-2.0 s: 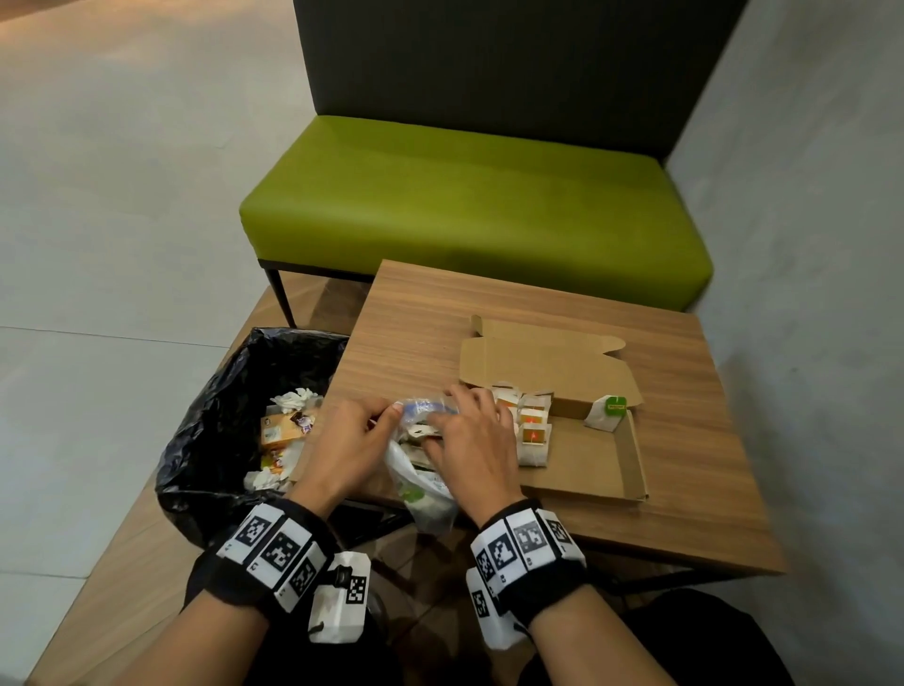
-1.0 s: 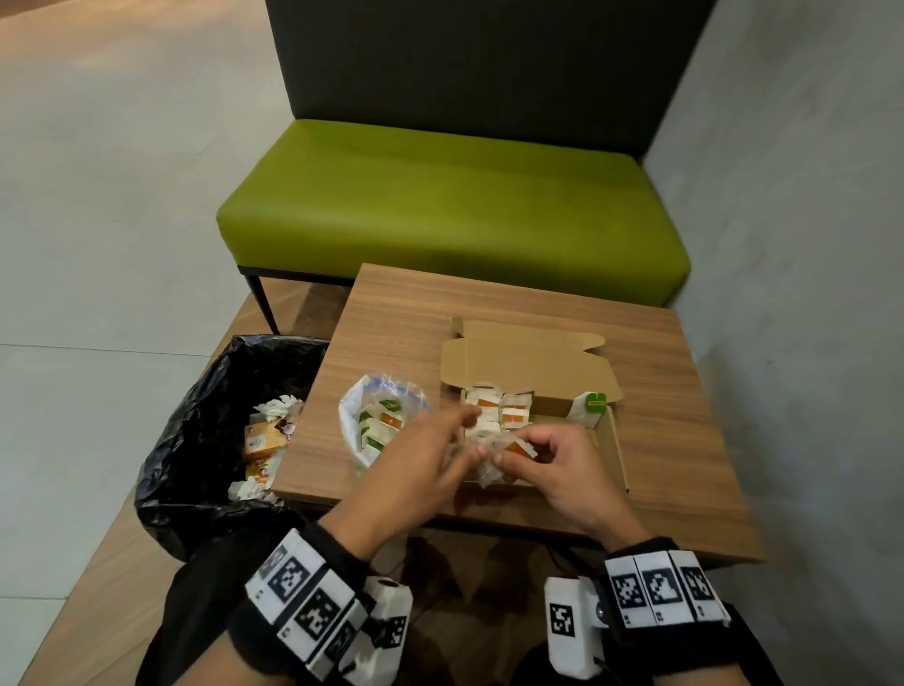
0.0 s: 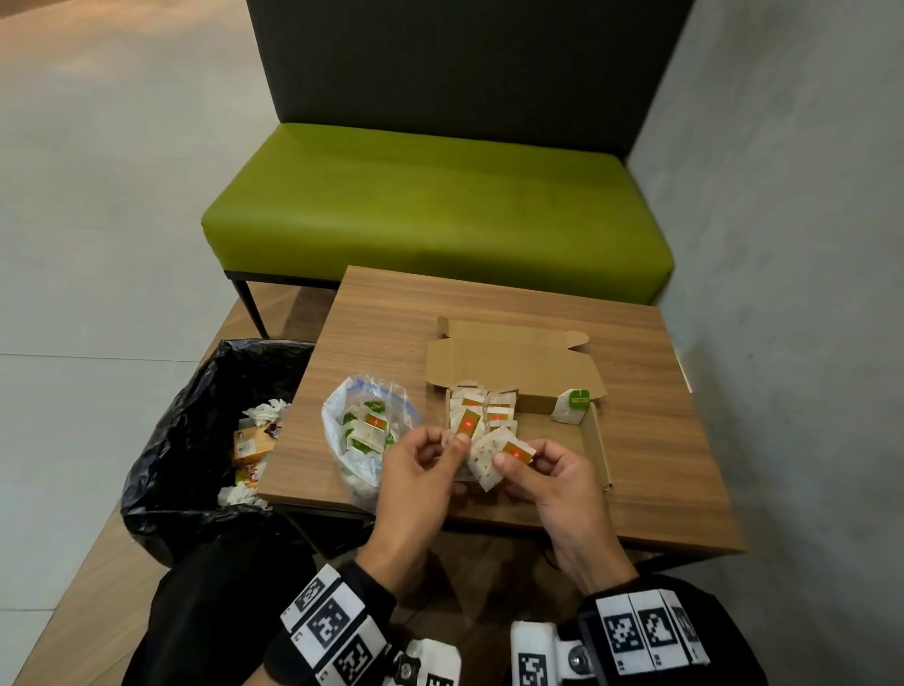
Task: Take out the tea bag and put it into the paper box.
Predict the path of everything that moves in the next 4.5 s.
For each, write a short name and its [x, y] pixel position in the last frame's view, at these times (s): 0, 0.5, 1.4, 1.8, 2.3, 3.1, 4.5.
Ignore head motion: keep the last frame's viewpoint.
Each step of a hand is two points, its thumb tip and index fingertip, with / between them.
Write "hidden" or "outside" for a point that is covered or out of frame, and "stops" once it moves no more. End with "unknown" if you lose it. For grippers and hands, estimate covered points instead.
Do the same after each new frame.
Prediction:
tea bag with orange tag: [497, 457] [514, 450] [501, 442] [501, 432] stops
tea bag with orange tag: [465, 431] [469, 466] [469, 466] [472, 467] [488, 475] [500, 460] [498, 461]
left hand: [463, 434]/[465, 437] [457, 451]/[471, 448] [457, 452]/[471, 447] [463, 451]/[476, 445] [476, 458]/[488, 454] [486, 488]/[487, 465] [362, 404]/[354, 386]
right hand: [498, 458]/[503, 444] [507, 448]/[516, 444] [499, 460]/[518, 457] [504, 439]/[511, 443] [496, 473]/[496, 464] [503, 455]/[511, 451] [501, 431]/[513, 445]

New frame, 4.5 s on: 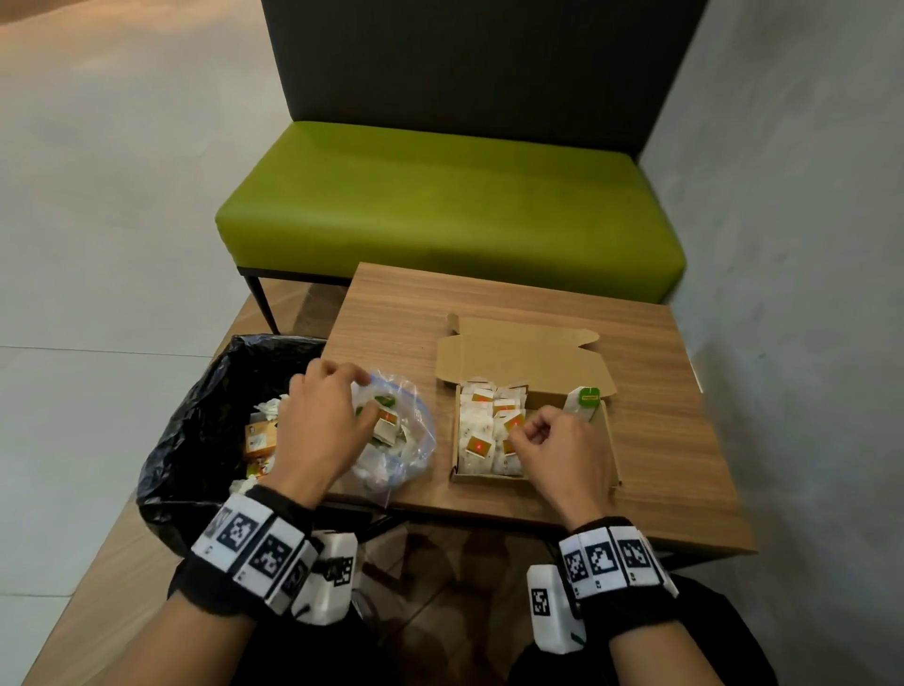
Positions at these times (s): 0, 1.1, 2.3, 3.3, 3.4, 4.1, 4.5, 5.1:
clear plastic bag of tea bags: [391, 433] [375, 431] [391, 416] [391, 416] [407, 430] [375, 443] [394, 434] [394, 443]
left hand: [374, 398]/[367, 380] [355, 391]/[358, 395] [491, 472]/[493, 441] [441, 417]/[442, 415] [403, 398]/[395, 385] [362, 442]/[372, 405] [410, 466]/[399, 445] [363, 393]/[369, 417]
right hand: [512, 426]/[523, 440] [401, 424]/[404, 413] [533, 446]/[531, 441] [533, 442]/[545, 439] [543, 429]/[551, 433] [410, 419]/[421, 397] [433, 431]/[431, 422] [437, 428]/[434, 426]

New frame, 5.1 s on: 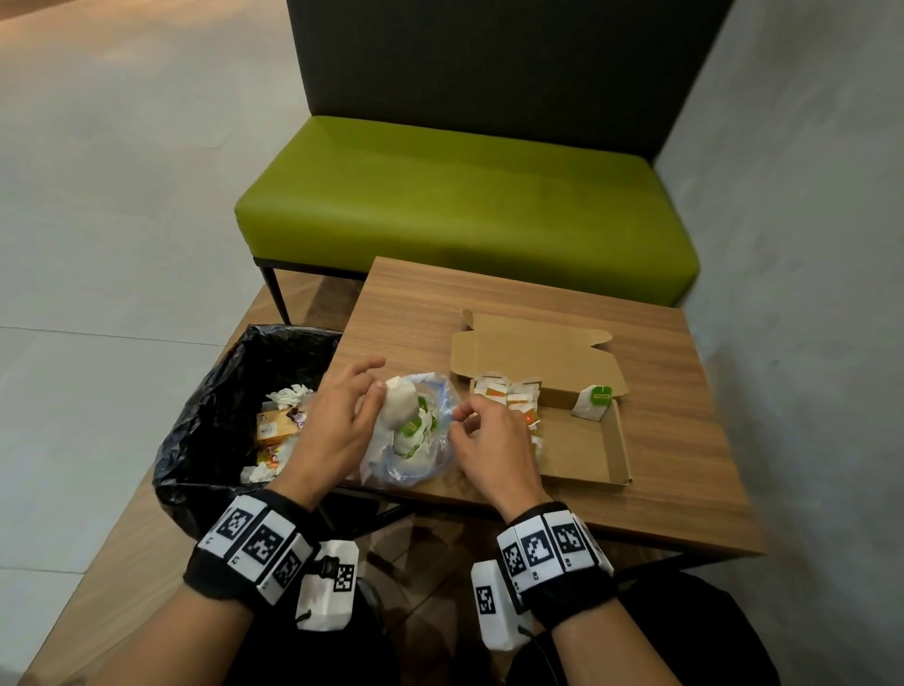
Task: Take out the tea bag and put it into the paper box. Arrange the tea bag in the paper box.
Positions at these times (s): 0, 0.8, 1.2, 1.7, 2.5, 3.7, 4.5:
tea bag with green tag: [398, 402] [487, 439] [489, 455] [479, 478] [512, 541] [566, 466] [588, 410]
left hand: [383, 382]/[387, 406] [474, 433]/[488, 439] [485, 452]/[501, 461] [477, 476]/[493, 483] [517, 531]/[520, 550] [552, 486]/[555, 459] [537, 496]/[537, 459]
right hand: [453, 419]/[450, 417] [487, 475]/[483, 460] [481, 562]/[483, 557] [503, 587]/[497, 564] [531, 494]/[528, 457] [587, 461]/[579, 451] [599, 397]/[596, 391]

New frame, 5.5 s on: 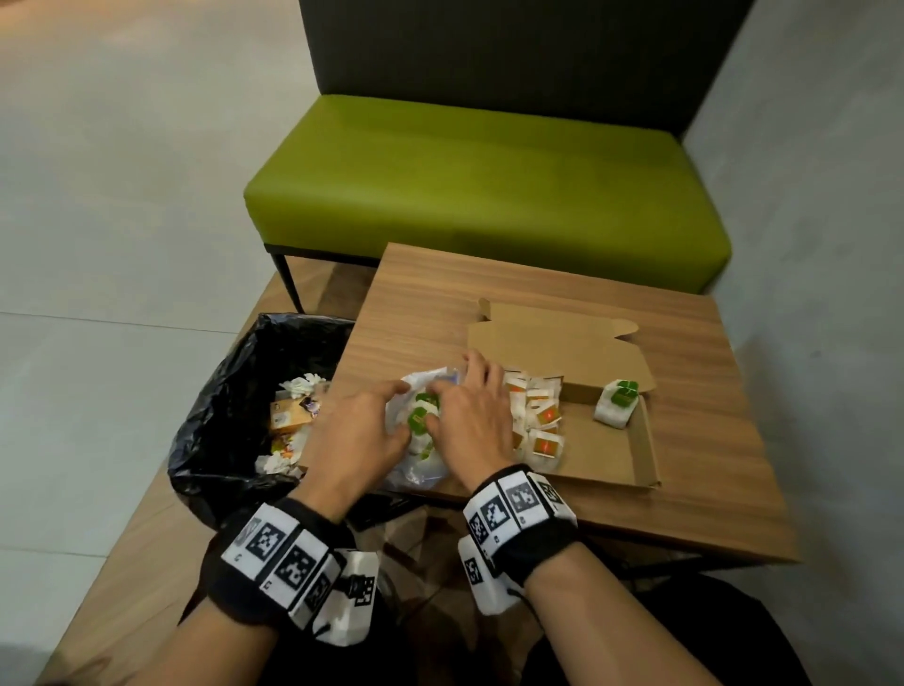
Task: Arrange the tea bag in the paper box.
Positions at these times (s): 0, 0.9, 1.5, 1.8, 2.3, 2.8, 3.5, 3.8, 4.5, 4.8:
clear plastic bag of tea bags: [420, 429] [408, 430] [415, 394] [409, 379] stops
tea bag with green tag: hidden hidden [440, 377] [483, 375] [491, 438] [444, 426] [502, 434] [519, 428] [606, 426] [644, 386]
left hand: [408, 424]/[407, 384] [402, 431]/[390, 378] [428, 434]/[386, 367] [419, 412]/[390, 344] [495, 448]/[496, 432] [444, 429]/[451, 432] [504, 439]/[505, 439] [513, 478]/[502, 439] [505, 464]/[492, 431] [507, 467]/[497, 439]
right hand: [428, 412]/[428, 380] [408, 427]/[411, 402] [440, 376]/[443, 375] [485, 372]/[492, 373] [495, 435]/[502, 429] [467, 501]/[457, 465] [532, 419]/[534, 414] [523, 417]/[529, 413] [613, 418]/[618, 406] [647, 391]/[656, 392]

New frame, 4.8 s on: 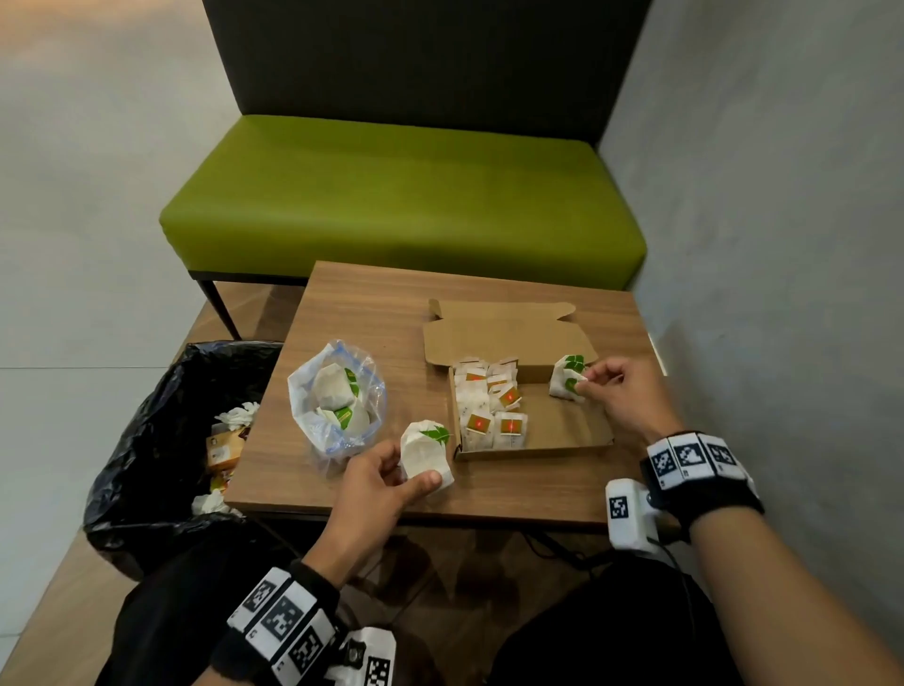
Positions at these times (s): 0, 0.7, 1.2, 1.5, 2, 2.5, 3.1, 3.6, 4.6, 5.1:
tea bag with green tag: [427, 453] [477, 452] [469, 429] [461, 429] [487, 431] [576, 386] [566, 393] [572, 393] stops
tea bag with green tag: hidden hidden hidden hidden [442, 423] [444, 424] [453, 429] [459, 428] [489, 456] [490, 454]
tea bag with green tag: hidden hidden hidden hidden hidden hidden hidden hidden [473, 430] [455, 424]
left hand: [438, 475]/[428, 448] [488, 472]/[481, 433] [481, 450]/[468, 422] [468, 444]/[463, 425] [441, 431]/[444, 424] [438, 428]/[443, 422] [448, 433]/[453, 424] [455, 430]/[458, 420] [461, 436]/[480, 438] [448, 432]/[458, 425]
right hand: [571, 385]/[579, 386] [575, 376]/[582, 376] [534, 390]/[539, 386] [478, 449]/[484, 441] [493, 446]/[496, 440] [590, 393]/[593, 390] [570, 400]/[575, 399] [580, 387]/[589, 371] [497, 444]/[494, 435] [506, 446]/[502, 437]

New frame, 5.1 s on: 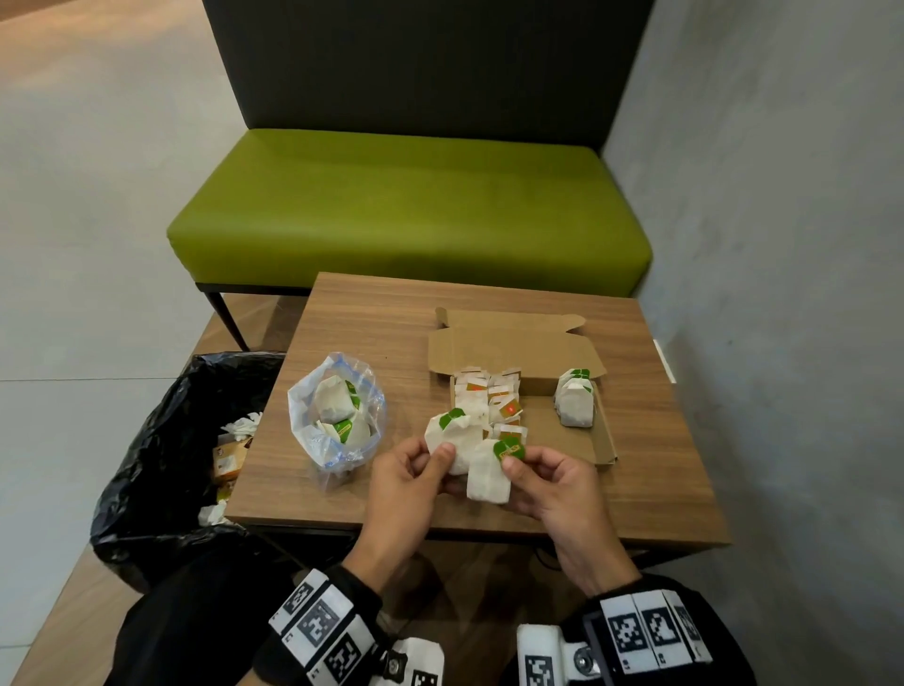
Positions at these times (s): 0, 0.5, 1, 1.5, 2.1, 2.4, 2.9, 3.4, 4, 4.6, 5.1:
tea bag with green tag: [490, 468] [489, 461] [492, 463] [532, 460] [583, 431] [579, 418] [578, 426] [579, 411] stops
tea bag with green tag: [452, 438] [477, 450] [482, 451] [526, 452] [580, 420] [575, 406] stops
left hand: [447, 446]/[457, 438] [483, 468]/[492, 459] [486, 464]/[498, 450] [535, 477]/[538, 447] [524, 489]/[521, 443] [520, 489]/[519, 444] [521, 490]/[520, 445] [520, 488]/[521, 442] [521, 492]/[522, 445] [523, 491]/[525, 439] [320, 400]/[294, 385]
right hand: [506, 460]/[503, 451] [496, 455]/[500, 444] [494, 468]/[497, 446] [537, 443]/[531, 429] [581, 414]/[575, 406] [581, 399]/[577, 391] [586, 414]/[588, 400] [571, 437]/[561, 436] [557, 439]/[543, 419] [557, 428]/[542, 397] [501, 448]/[489, 433]

